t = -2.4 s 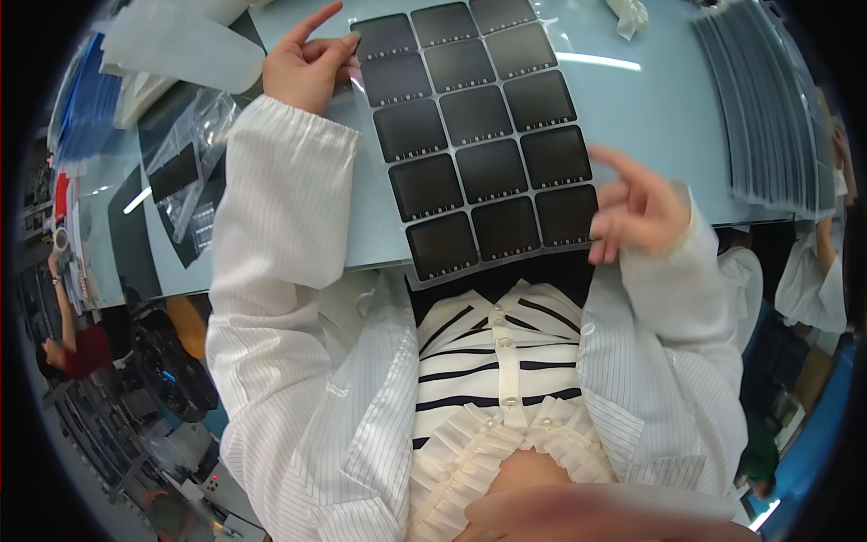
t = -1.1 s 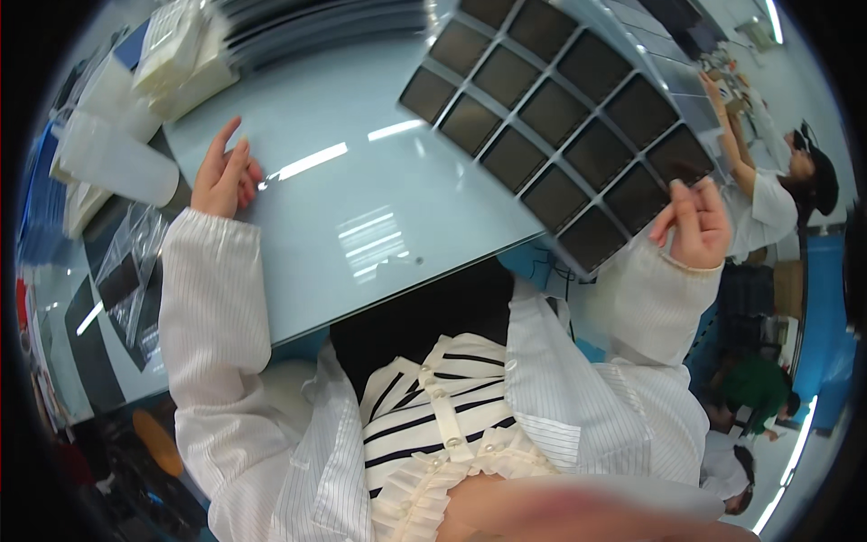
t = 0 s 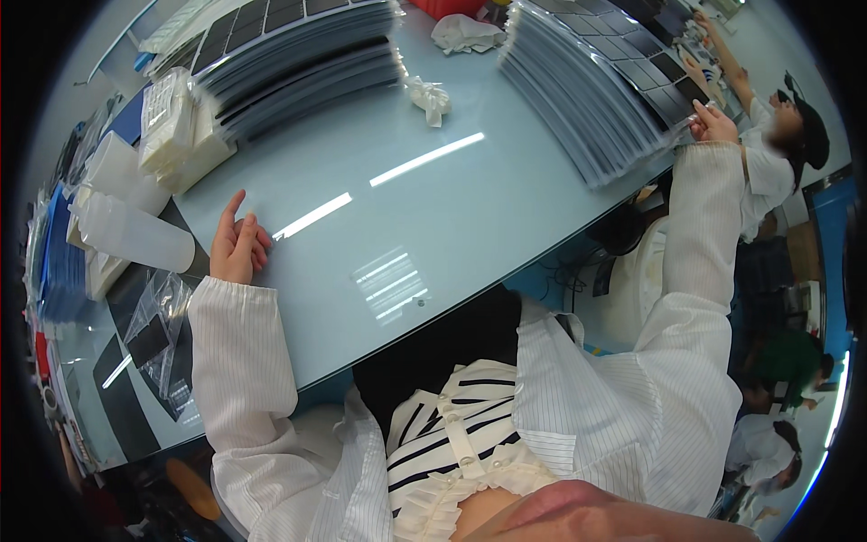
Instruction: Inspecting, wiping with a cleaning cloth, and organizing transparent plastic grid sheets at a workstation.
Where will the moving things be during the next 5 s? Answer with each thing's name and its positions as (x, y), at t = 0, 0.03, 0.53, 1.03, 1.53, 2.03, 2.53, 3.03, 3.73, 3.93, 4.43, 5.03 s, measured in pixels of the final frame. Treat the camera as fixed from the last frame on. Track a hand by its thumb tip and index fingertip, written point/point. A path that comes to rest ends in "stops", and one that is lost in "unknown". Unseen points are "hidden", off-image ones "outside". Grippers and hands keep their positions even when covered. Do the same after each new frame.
plastic sheet with black grid panels: (284, 14) (284, 14) (284, 14) hidden hidden hidden (271, 182) (372, 247) (383, 285) (399, 281) (373, 273) (369, 278)
left hand: (250, 213)/(244, 194) (250, 213)/(245, 194) (250, 212)/(245, 193) (258, 216)/(266, 206) (270, 216)/(276, 210) (269, 212)/(276, 207) (173, 231)/(234, 183) (291, 240)/(293, 211) (306, 268)/(322, 228) (261, 243)/(284, 232) (255, 236)/(262, 232) (248, 234)/(254, 232)
right hand: (693, 97)/(695, 103) (692, 96)/(694, 102) (702, 98)/(708, 106) (421, 28)/(415, 9) outside (364, 5)/outside (318, 277)/(308, 276) (429, 161)/(419, 123) (435, 209)/(481, 222) stops

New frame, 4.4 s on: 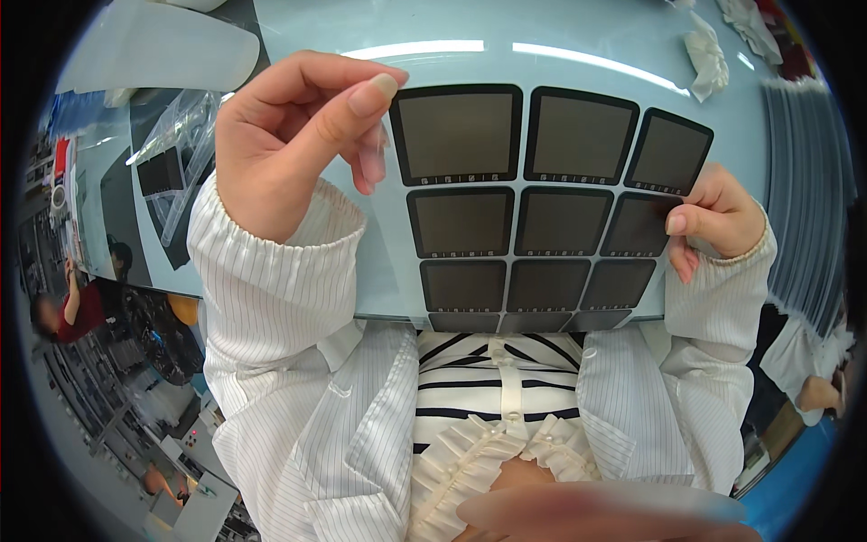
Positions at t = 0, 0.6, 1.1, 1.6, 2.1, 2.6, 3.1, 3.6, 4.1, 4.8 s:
plastic sheet with black grid panels: (551, 255) (541, 257) (543, 258) (541, 262) (538, 261) (532, 262) (525, 260) (513, 247) (549, 232) (554, 229)
left hand: (380, 91)/(394, 84) (365, 83)/(377, 75) (354, 81)/(372, 75) (353, 73)/(373, 73) (354, 73)/(374, 73) (338, 70)/(361, 71) (327, 67)/(349, 65) (290, 55)/(329, 54) (349, 147)/(419, 169) (424, 239)/(381, 246)
right hand: (669, 217)/(686, 261) (665, 218)/(683, 258) (664, 220)/(680, 259) (668, 223)/(679, 263) (662, 227)/(677, 255) (658, 236)/(674, 260) (659, 241)/(675, 257) (670, 173)/(655, 201) (711, 146)/(684, 118) (733, 150)/(716, 108)

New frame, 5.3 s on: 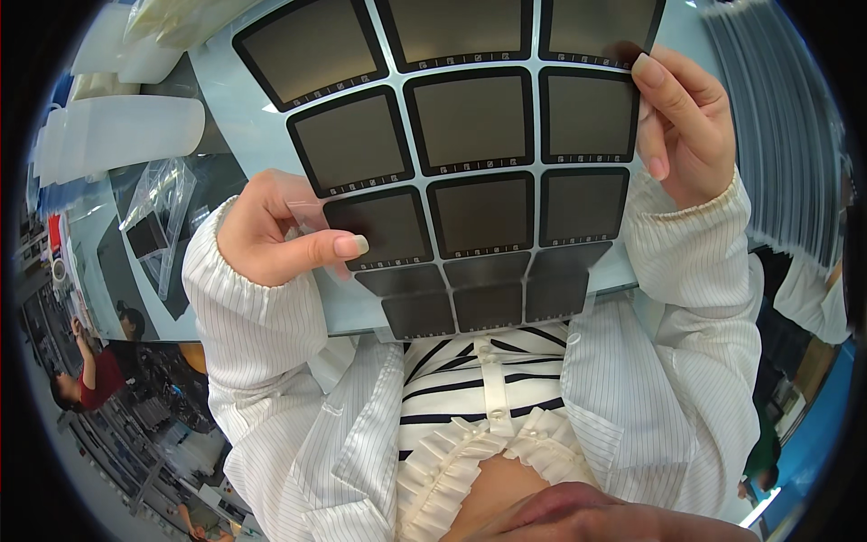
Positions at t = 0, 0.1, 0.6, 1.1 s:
left hand: (353, 248)/(318, 262) (351, 249)/(317, 263) (353, 251)/(308, 267) (360, 258)/(336, 263)

